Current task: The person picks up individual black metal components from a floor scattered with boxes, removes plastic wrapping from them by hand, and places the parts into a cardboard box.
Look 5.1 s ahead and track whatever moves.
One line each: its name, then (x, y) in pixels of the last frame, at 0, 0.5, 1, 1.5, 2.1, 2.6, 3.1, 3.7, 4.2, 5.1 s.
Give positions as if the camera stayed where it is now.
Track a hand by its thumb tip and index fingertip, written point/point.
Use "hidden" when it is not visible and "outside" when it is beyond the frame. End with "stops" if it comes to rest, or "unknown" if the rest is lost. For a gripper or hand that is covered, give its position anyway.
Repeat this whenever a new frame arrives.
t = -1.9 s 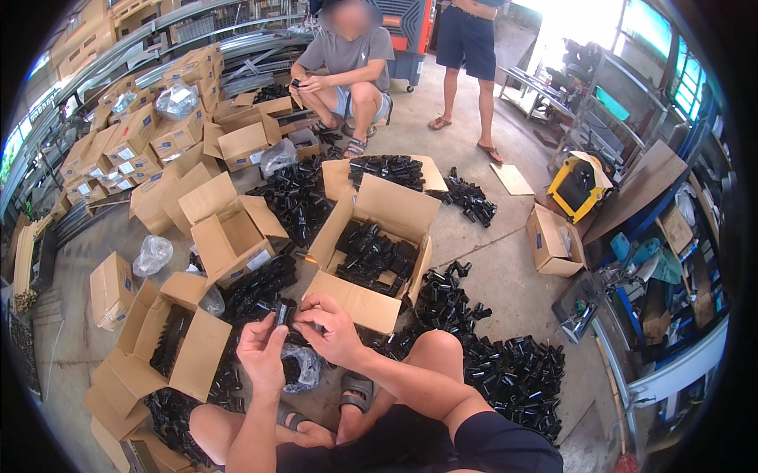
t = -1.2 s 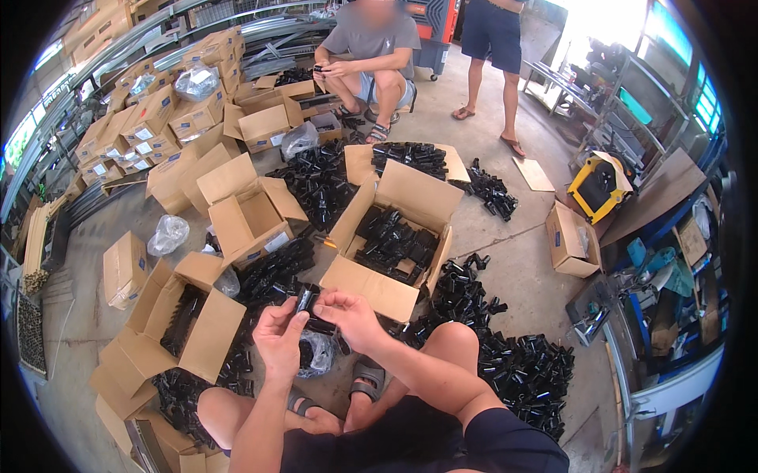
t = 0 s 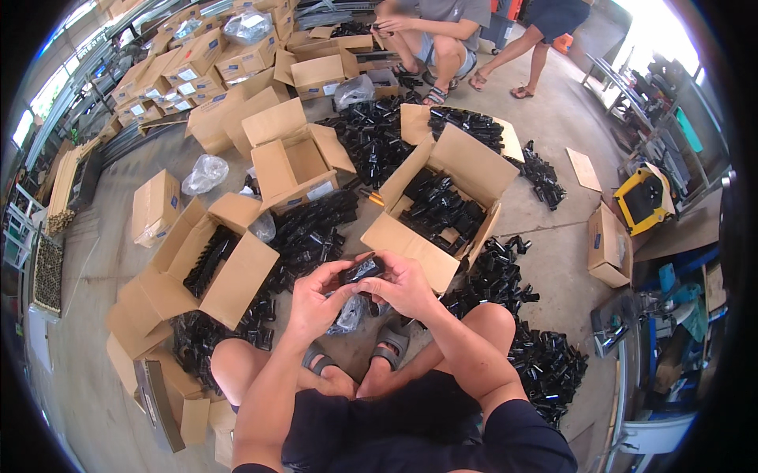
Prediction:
black metal pipe joint: (362, 272) (367, 274) (366, 277) (320, 249) (309, 248) (323, 252) (325, 253) (327, 255) (347, 262) (305, 248)
left hand: (355, 287)/(352, 266) (358, 288)/(356, 266) (357, 293)/(357, 267) (318, 261)/(315, 247) (314, 258)/(302, 243) (323, 262)/(312, 247) (325, 269)/(315, 251) (327, 271)/(316, 255) (339, 274)/(337, 256) (292, 244)/(294, 237)
right hand: (360, 282)/(359, 262) (363, 285)/(362, 265) (364, 289)/(360, 264) (350, 273)/(352, 270) (332, 308)/(331, 303) (368, 248)/(363, 241) (334, 264)/(327, 257) (339, 261)/(341, 236) (351, 268)/(348, 251) (393, 273)/(398, 273)

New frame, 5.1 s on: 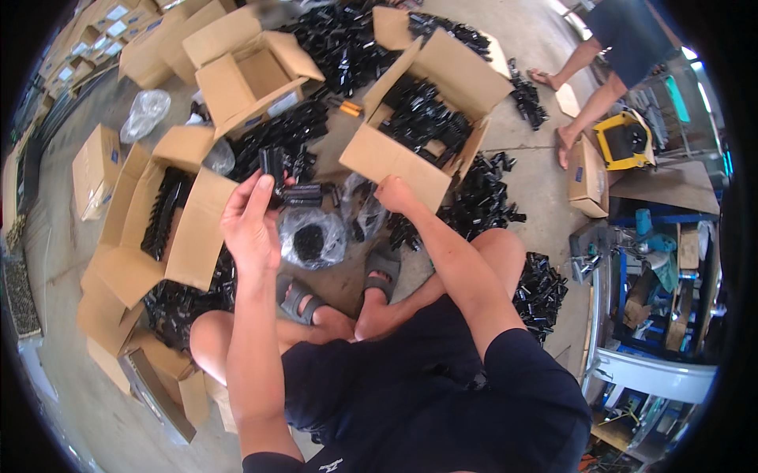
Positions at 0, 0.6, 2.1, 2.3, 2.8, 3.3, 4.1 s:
black metal pipe joint: (282, 183) (303, 180) (331, 180) stops
left hand: (264, 182)/(265, 171) (290, 182)/(289, 175) (323, 184)/(317, 173) (324, 185)/(316, 173) (327, 189)/(318, 175) stops
right hand: (373, 193)/(378, 192) (357, 213)/(358, 202) (345, 183)/(340, 174) (342, 184)/(339, 177) (341, 185)/(337, 184) (346, 189)/(344, 190) (348, 188)/(344, 187)

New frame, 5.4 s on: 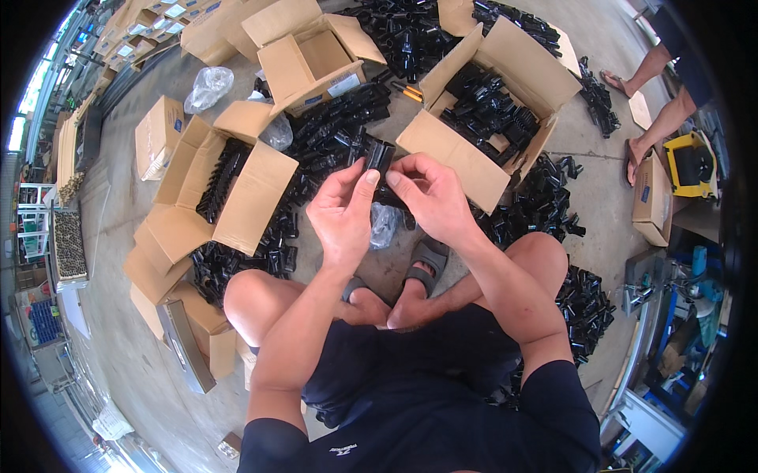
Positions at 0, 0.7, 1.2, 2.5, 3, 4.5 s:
black metal pipe joint: (379, 166) (378, 165) (380, 165) (383, 169) (364, 182) hidden
left hand: (372, 176)/(365, 162) (373, 175)/(367, 162) (373, 175)/(366, 161) (372, 177)/(367, 164) (333, 168)/(334, 160) (247, 147)/(265, 139)
right hand: (391, 178)/(392, 177) (392, 177)/(394, 175) (392, 178)/(393, 176) (392, 178)/(394, 179) (366, 186)/(366, 170) (399, 167)/(399, 164)

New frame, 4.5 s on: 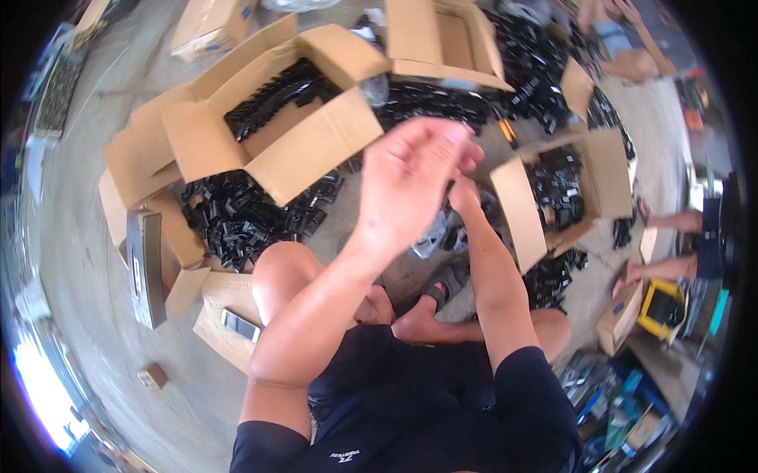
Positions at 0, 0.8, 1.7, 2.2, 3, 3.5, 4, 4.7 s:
black metal pipe joint: hidden (321, 93) (270, 94) (426, 210) (484, 262) (491, 266) (500, 269) (497, 273)
small black metal clamp piece: hidden (469, 246) (461, 253) (487, 274) (502, 262) hidden hidden hidden
left hand: (468, 133)/(479, 135) (318, 96)/(329, 84) (278, 88)/(277, 74) (437, 192)/(442, 185) (481, 259)/(488, 242) (484, 267)/(490, 247) (484, 270)/(494, 249) (484, 279)/(490, 255)
right hand: (464, 183)/(463, 180) (472, 254)/(474, 249) (472, 259)/(469, 254) (493, 279)/(497, 265) (492, 269)/(509, 245) (495, 271)/(496, 248) (502, 278)/(502, 260) (501, 284)/(502, 260)

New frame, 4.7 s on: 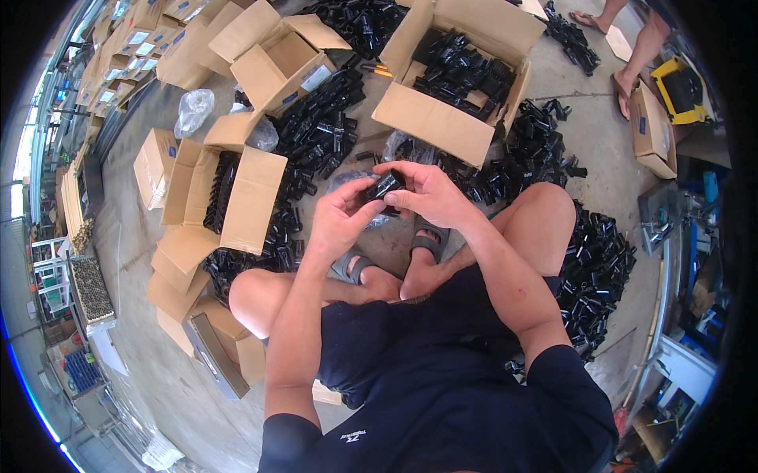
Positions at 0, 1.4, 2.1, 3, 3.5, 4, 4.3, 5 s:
black metal pipe joint: (385, 189) (312, 154) (312, 152) (320, 144) (320, 143) (323, 143) (319, 143) (334, 152)
left hand: (379, 203)/(375, 181) (319, 164)/(307, 156) (318, 163)/(298, 152) (329, 159)/(307, 145) (326, 164)/(307, 148) (327, 165)/(312, 149) (326, 163)/(308, 154) (340, 161)/(326, 146)
right hand: (385, 195)/(377, 176) (364, 197)/(367, 194) (355, 208)/(351, 196) (335, 153)/(326, 146) (332, 155)/(322, 149) (334, 158)/(325, 148) (331, 155)/(323, 149) (341, 149)/(336, 123)

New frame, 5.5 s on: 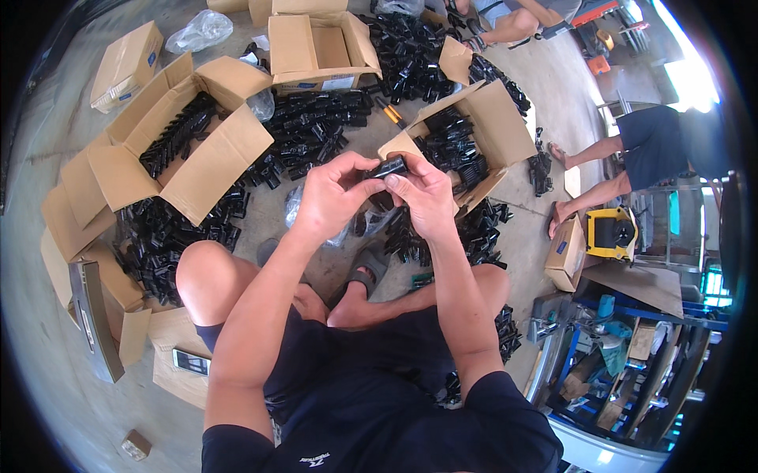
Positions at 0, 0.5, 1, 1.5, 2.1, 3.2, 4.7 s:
black metal pipe joint: (386, 173) (354, 153) (347, 148) (348, 148) (364, 161) (355, 144) (357, 146)
left hand: (378, 186)/(378, 167) (340, 151)/(336, 140) (334, 144)/(332, 139) (342, 140)/(338, 136) (352, 157)/(348, 153) (350, 150)/(346, 140) (355, 153)/(350, 144)
right hand: (389, 178)/(389, 156) (378, 189)/(377, 190) (361, 222)/(362, 218) (364, 216)/(365, 210) (413, 154)/(409, 148) (365, 150)/(361, 147) (366, 152)/(360, 156)

